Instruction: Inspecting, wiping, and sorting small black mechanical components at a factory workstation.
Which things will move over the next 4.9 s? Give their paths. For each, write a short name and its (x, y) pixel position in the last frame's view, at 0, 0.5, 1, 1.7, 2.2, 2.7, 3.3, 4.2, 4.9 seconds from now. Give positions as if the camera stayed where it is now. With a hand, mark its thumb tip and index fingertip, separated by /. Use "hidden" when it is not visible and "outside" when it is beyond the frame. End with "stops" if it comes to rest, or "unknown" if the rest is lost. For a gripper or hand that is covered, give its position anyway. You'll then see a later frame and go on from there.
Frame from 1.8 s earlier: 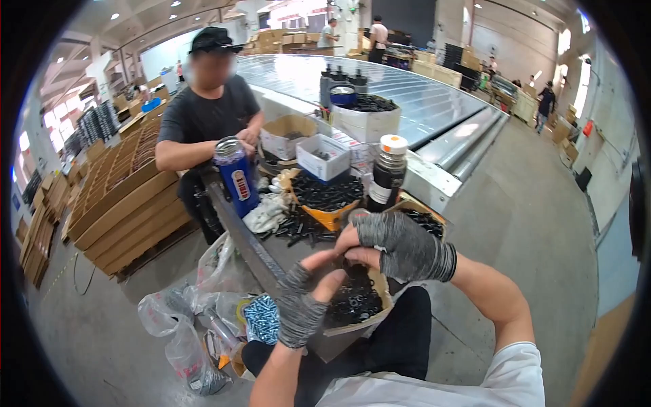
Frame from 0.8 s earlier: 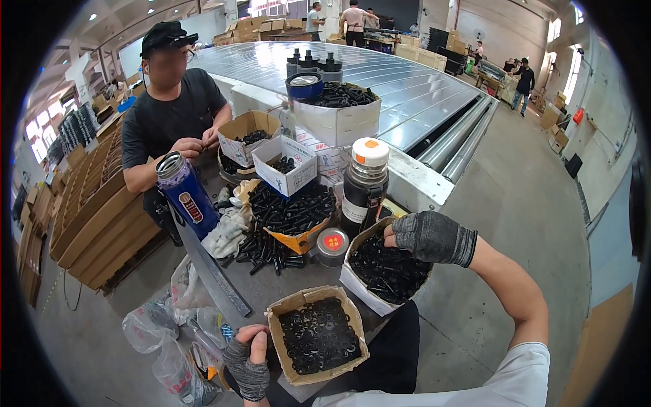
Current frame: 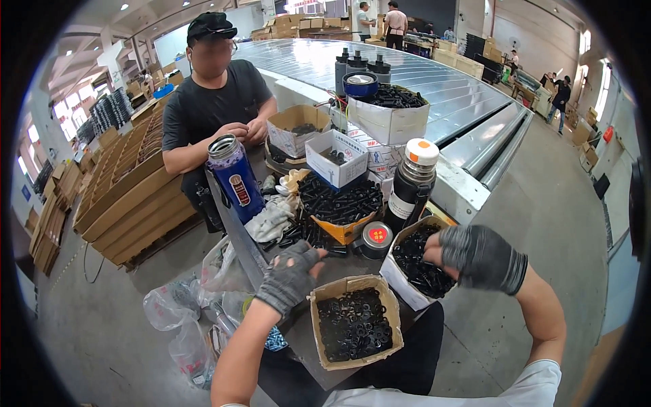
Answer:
bunch of black bolts: hidden hidden hidden (348, 291) (333, 311) (320, 311) (273, 322) (318, 319) (333, 312)
left hand: (318, 263)/(322, 252) (330, 272)/(329, 260) (316, 275)/(319, 266) (347, 302)/(346, 289) (324, 315)/(319, 302) (328, 312)/(318, 295) (270, 326)/(265, 312) (316, 325)/(313, 312) (328, 318)/(326, 306)
right hand: (450, 267)/(430, 253) (402, 349)/(380, 344) (361, 336)/(348, 322) (359, 300)/(352, 279) (350, 323)/(349, 307) (346, 312)/(341, 299) (349, 338)/(342, 320) (355, 315)/(348, 311) (352, 311)/(342, 306)

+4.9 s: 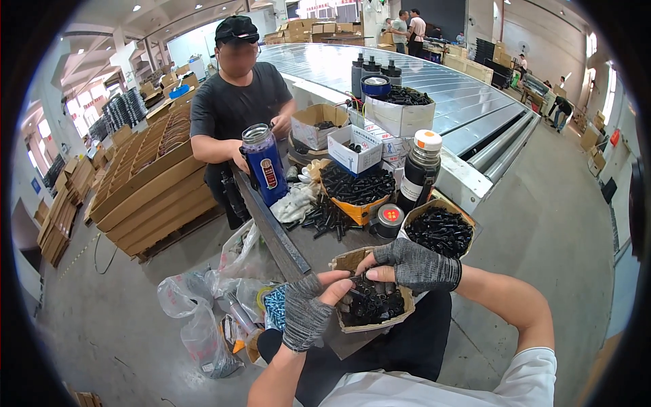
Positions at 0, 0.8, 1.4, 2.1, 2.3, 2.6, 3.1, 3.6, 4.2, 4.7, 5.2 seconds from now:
bunch of black bolts: (352, 279) (354, 277) (342, 271) (336, 267) (338, 271) (326, 271) (318, 275) (329, 273) (328, 270) (318, 272) (329, 277)
left hand: (347, 283)/(345, 274) (356, 286)/(352, 278) (338, 270)/(338, 264) (335, 270)/(337, 262) (339, 275)/(340, 266) (327, 275)/(328, 266) (314, 278)/(314, 272) (328, 279)/(325, 272) (324, 272)/(330, 268) (312, 276)/(314, 272) (329, 283)/(330, 279)
right hand: (370, 275)/(360, 274) (371, 270)/(355, 266) (371, 280)/(361, 279) (363, 275)/(360, 271) (360, 271)/(356, 265) (365, 278)/(362, 271) (366, 291)/(359, 288) (358, 268)/(356, 271) (348, 283)/(340, 272) (361, 295)/(361, 286) (356, 262)/(353, 260)

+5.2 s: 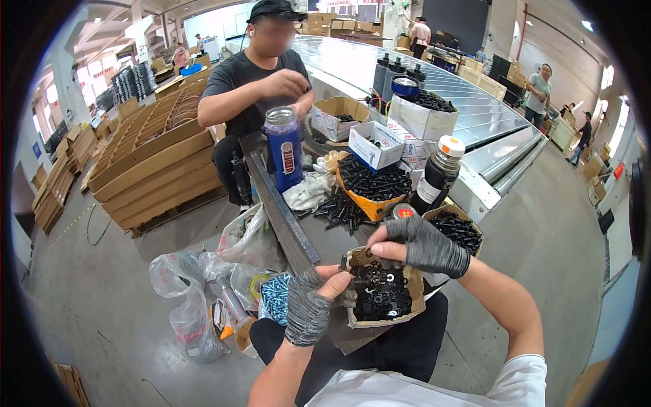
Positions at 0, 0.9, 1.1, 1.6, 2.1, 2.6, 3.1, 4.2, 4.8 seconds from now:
bunch of black bolts: (344, 269) (356, 271) (356, 272) (358, 288) (390, 281) (449, 221) (437, 227) hidden hidden
left hand: (345, 274)/(344, 271) (361, 278)/(357, 272) (358, 280)/(355, 273) (364, 294)/(355, 274) (389, 290)/(386, 272) (324, 274)/(324, 269) (320, 276)/(322, 271) (320, 242)/(321, 233) (316, 221)/(320, 210)
right hand: (375, 255)/(371, 254) (369, 262)/(365, 250) (367, 271)/(365, 256) (372, 291)/(367, 277) (407, 289)/(402, 276) (453, 220)/(447, 214) (444, 229)/(430, 221) (453, 255)/(440, 243) (381, 306)/(367, 290)

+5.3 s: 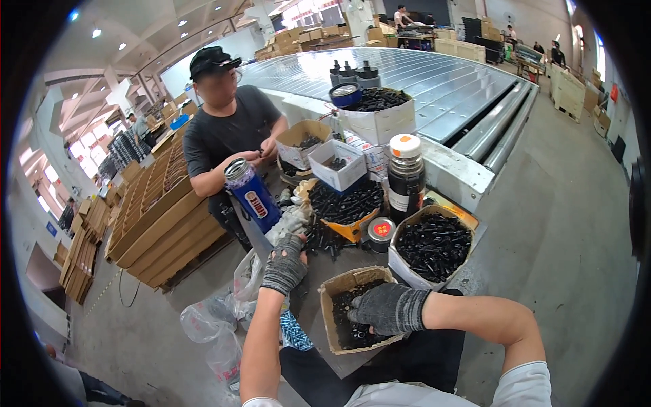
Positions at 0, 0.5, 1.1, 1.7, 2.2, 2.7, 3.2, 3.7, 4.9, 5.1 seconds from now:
bunch of black bolts: hidden hidden (321, 310) (336, 307) (329, 318) (329, 312) (335, 308) (345, 302) (342, 300) (340, 300)
left hand: (302, 252)/(303, 238) (293, 247)/(291, 235) (317, 314)/(319, 300) (326, 313)/(325, 301) (316, 318)/(320, 308) (324, 319)/(323, 306) (325, 314)/(327, 303) (339, 313)/(336, 302) (336, 308)/(336, 299) (333, 306)/(336, 297)
right hand: (371, 330)/(356, 317) (361, 329)/(349, 320) (361, 306)/(356, 302) (369, 307)/(364, 304) (367, 326)/(354, 314) (360, 312)/(348, 312) (364, 307)/(346, 295) (359, 301)/(347, 291) (354, 292)/(345, 286) (352, 296)/(343, 288)

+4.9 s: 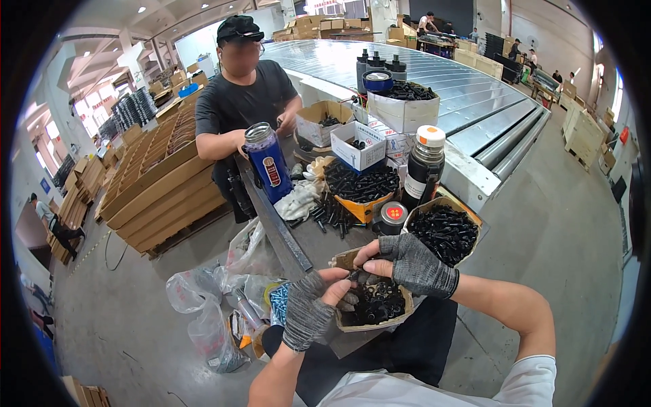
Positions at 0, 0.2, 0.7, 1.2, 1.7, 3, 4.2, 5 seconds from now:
bunch of black bolts: (353, 276) (351, 275) (354, 274) (353, 271) (351, 271) (340, 262) (333, 268) (336, 272)
left hand: (347, 283)/(346, 274) (345, 280)/(347, 271) (350, 284)/(348, 263) (353, 279)/(350, 262) (351, 283)/(345, 262) (342, 272)/(337, 260) (334, 271)/(330, 261) (337, 277)/(330, 264)
right hand: (368, 268)/(359, 261) (367, 270)/(357, 263) (368, 263)/(360, 257) (367, 268)/(357, 259) (372, 257)/(356, 256) (369, 270)/(364, 267) (365, 273)/(352, 273) (363, 272)/(355, 266)

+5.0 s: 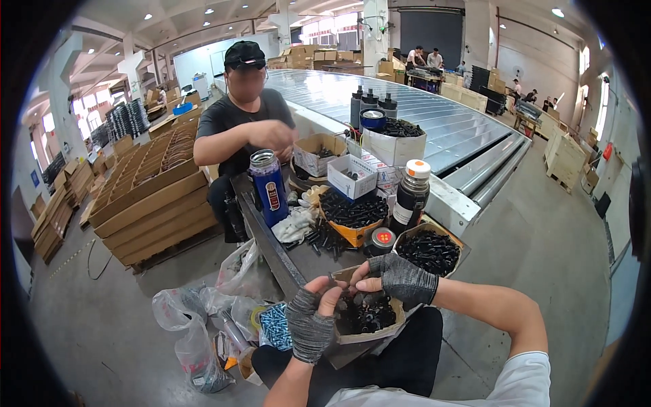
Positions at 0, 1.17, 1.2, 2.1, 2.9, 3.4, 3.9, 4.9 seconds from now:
bunch of black bolts: (336, 286) (336, 280) (334, 281) (330, 277) (348, 281) (359, 270) (388, 263) (428, 251)
left hand: (337, 290)/(331, 279) (337, 285)/(332, 276) (336, 285)/(331, 276) (329, 282)/(322, 274) (351, 287)/(345, 279) (357, 279)/(351, 265) (356, 267)/(351, 255) (304, 284)/(304, 281)
right hand: (360, 286)/(352, 282) (355, 281)/(345, 277) (354, 281)/(345, 276) (343, 276)/(336, 278) (359, 283)/(349, 273) (373, 269)/(364, 257) (407, 242)/(402, 235) (442, 260)/(428, 253)

